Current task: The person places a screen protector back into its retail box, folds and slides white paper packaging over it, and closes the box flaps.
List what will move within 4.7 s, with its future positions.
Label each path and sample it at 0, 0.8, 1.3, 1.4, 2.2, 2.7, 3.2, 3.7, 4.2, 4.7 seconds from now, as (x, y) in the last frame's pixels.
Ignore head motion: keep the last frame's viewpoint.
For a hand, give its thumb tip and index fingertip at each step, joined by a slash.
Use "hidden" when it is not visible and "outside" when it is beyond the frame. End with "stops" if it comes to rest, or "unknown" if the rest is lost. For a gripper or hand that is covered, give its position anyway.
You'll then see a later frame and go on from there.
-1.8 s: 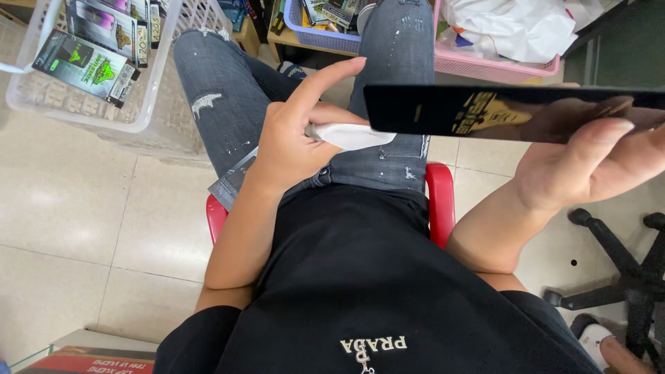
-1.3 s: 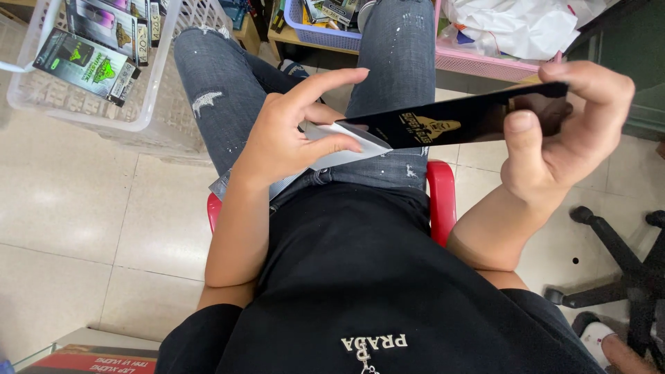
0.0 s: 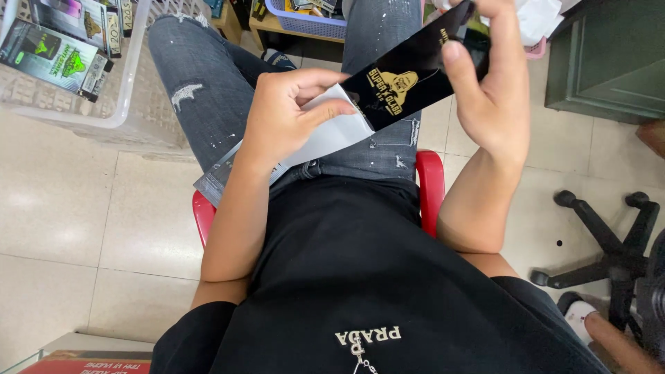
black glass screen protector with gold logo: (414, 75) (374, 94) (346, 77) (346, 78) hidden hidden hidden hidden hidden hidden
white translucent sleeve: (324, 133) (331, 126) (332, 106) (334, 106) (328, 125) (352, 94) (331, 106) (338, 105) (352, 88) (352, 94)
silver anti-static screen protector box: (234, 171) (234, 171) (234, 171) (234, 171) (234, 171) (261, 161) (259, 161) (260, 161) (270, 145) (273, 151)
left hand: (351, 108)/(347, 75) (356, 128)/(343, 113) (346, 103)/(340, 89) (344, 106)/(337, 94) (323, 104)/(333, 89) (299, 165)/(283, 117) (301, 169)/(268, 107) (297, 167)/(271, 112) (298, 160)/(270, 104) (301, 166)/(274, 121)
right hand: (450, 42)/(464, 14) (379, 114)/(381, 58) (380, 96)/(395, 68) (382, 93)/(400, 69) (348, 112)/(357, 88) (395, 83)/(392, 70) (370, 98)/(369, 85) (372, 96)/(370, 83) (398, 86)/(394, 70) (400, 97)/(402, 84)

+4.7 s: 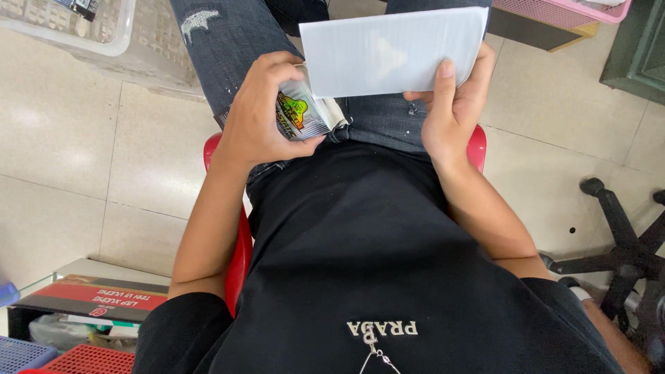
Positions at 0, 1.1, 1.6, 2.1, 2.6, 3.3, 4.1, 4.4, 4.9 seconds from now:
white translucent sleeve: (393, 53) (391, 98) (347, 104) (325, 113) hidden hidden hidden hidden hidden
silver anti-static screen protector box: (293, 112) (284, 124) (286, 124) (305, 119) (306, 115) (309, 112) (332, 101) (332, 105) (323, 107)
left hand: (323, 132)/(301, 77) (321, 153)/(318, 114) (338, 145)/(322, 103) (350, 139)/(302, 126) (343, 140)/(310, 110) (347, 137)/(314, 94) (357, 132)/(362, 91) (357, 136)/(375, 89) (364, 140)/(367, 99)
right hand: (451, 63)/(454, 47) (437, 93)/(450, 65) (355, 137)/(376, 55) (341, 129)/(338, 75) (327, 122)/(323, 70) (350, 144)/(340, 80) (389, 89)/(385, 62) (383, 98)/(385, 68) (383, 99)/(389, 71)

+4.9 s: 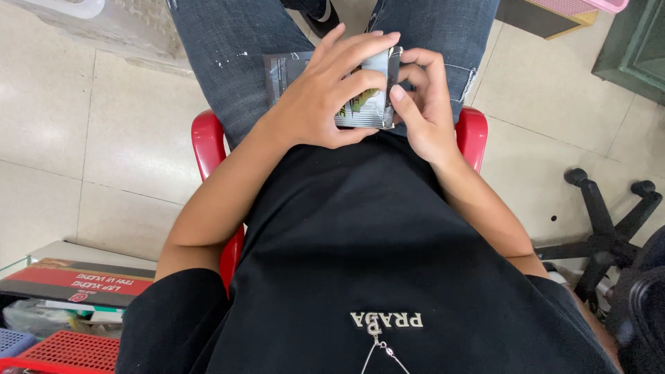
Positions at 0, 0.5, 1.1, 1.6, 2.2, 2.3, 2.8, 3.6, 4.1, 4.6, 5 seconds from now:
silver anti-static screen protector box: (335, 91) (332, 91) (331, 88) (327, 93) (328, 97) (328, 97) (339, 92) (357, 72) outside outside outside
left hand: (373, 130)/(383, 86) (371, 133)/(383, 100) (376, 133)/(381, 102) (373, 140)/(378, 95) (375, 144)/(388, 92) (374, 145)/(391, 92) (382, 134)/(388, 74) (356, 104)/(352, 47) outside outside outside
right hand: (396, 87)/(404, 58) (391, 88)/(401, 60) (394, 86)/(403, 59) (385, 93)/(397, 70) (397, 74)/(402, 69) (396, 75)/(399, 70) (388, 64)/(395, 58) (359, 90)/(377, 52) outside outside outside

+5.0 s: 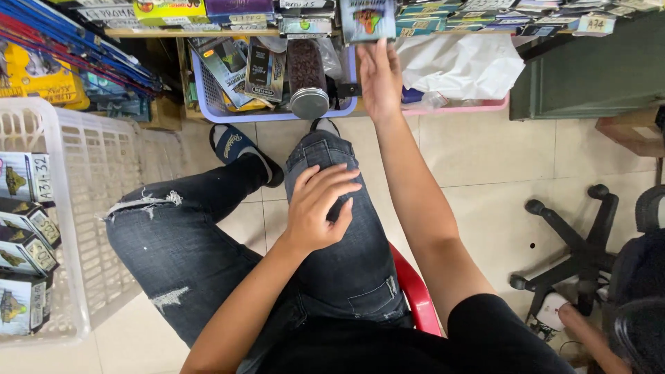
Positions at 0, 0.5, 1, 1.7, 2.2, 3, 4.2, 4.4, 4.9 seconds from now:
silver anti-static screen protector box: (368, 17) (362, 41) (362, 41) (362, 41) hidden hidden hidden hidden hidden
silver anti-static screen protector box: (19, 305) (19, 305) (19, 305) outside (294, 325) (308, 368) outside outside (308, 348)
left hand: (348, 200)/(355, 186) (277, 209)/(274, 190) (34, 289)/outside (6, 364)/outside outside outside outside outside outside
right hand: (379, 45)/(381, 36) (275, 161)/(267, 129) (175, 353)/(153, 322) (184, 371)/(158, 359) (307, 354)/(292, 314) outside outside outside (379, 356)/(365, 328)

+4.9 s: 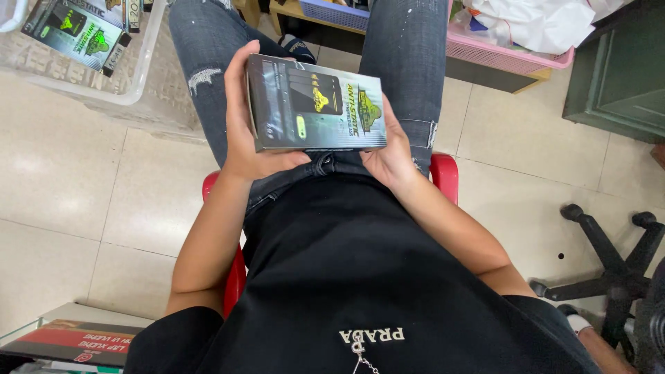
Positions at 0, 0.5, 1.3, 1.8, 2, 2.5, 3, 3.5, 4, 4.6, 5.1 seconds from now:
silver anti-static screen protector box: (316, 104) (339, 152) (232, 99) (228, 100) (228, 101) (320, 106) (339, 105) (316, 101) (303, 139) (269, 110) (273, 124)
bunch of white sleeves with black screen protector: hidden hidden (360, 135) (389, 108) (396, 105) (443, 115) (436, 122) (404, 132) (346, 173) (330, 160) (298, 168)
left hand: (310, 165)/(255, 52) (344, 202)/(332, 73) (197, 163)/(149, 41) (176, 136)/(192, 71) (177, 135)/(193, 70) (314, 180)/(268, 26) (327, 181)/(298, 22) (281, 154)/(263, 21) (281, 166)/(289, 105) (262, 115)/(240, 90) (270, 139)/(235, 127)
right hand: (377, 113)/(371, 86) (424, 107)/(341, 102) (377, 131)/(365, 115) (419, 127)/(397, 105) (425, 128)/(401, 107) (415, 136)/(403, 137) (412, 140)/(404, 141) (399, 148)/(381, 134) (391, 152)/(389, 136) (366, 164)/(357, 147) (329, 181)/(314, 165)

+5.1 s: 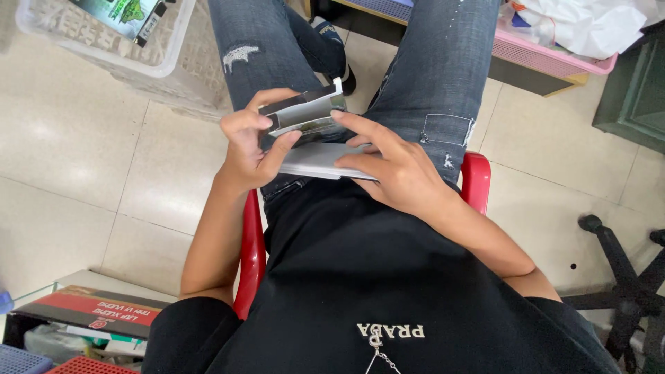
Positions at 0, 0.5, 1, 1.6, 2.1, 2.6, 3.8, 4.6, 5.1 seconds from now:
silver anti-static screen protector box: (304, 116) (309, 121) (309, 140) (305, 142) (306, 140) (310, 131) (322, 113) (435, 102) (457, 25)
bunch of white sleeves with black screen protector: (324, 162) (319, 167) (313, 177) (312, 180) (310, 182) (315, 176) (330, 159) (393, 141) (435, 80)
screen protector in white sleeve: hidden hidden hidden hidden hidden hidden (328, 127) (348, 40) (270, 92)
left hand: (297, 131)/(265, 117) (311, 145)/(304, 106) (300, 157)/(301, 148) (292, 164)/(305, 153) (281, 150)/(277, 144) (271, 147)/(270, 147) (323, 152)/(296, 145) outside (266, 18)/(277, 8)
right hand: (354, 178)/(341, 161) (345, 182)/(333, 167) (336, 185)/(327, 178) (326, 191)/(328, 177) (332, 187)/(325, 182) (336, 184)/(322, 177) (327, 174)/(323, 158) (428, 151)/(433, 132) (467, 63)/(477, 38)

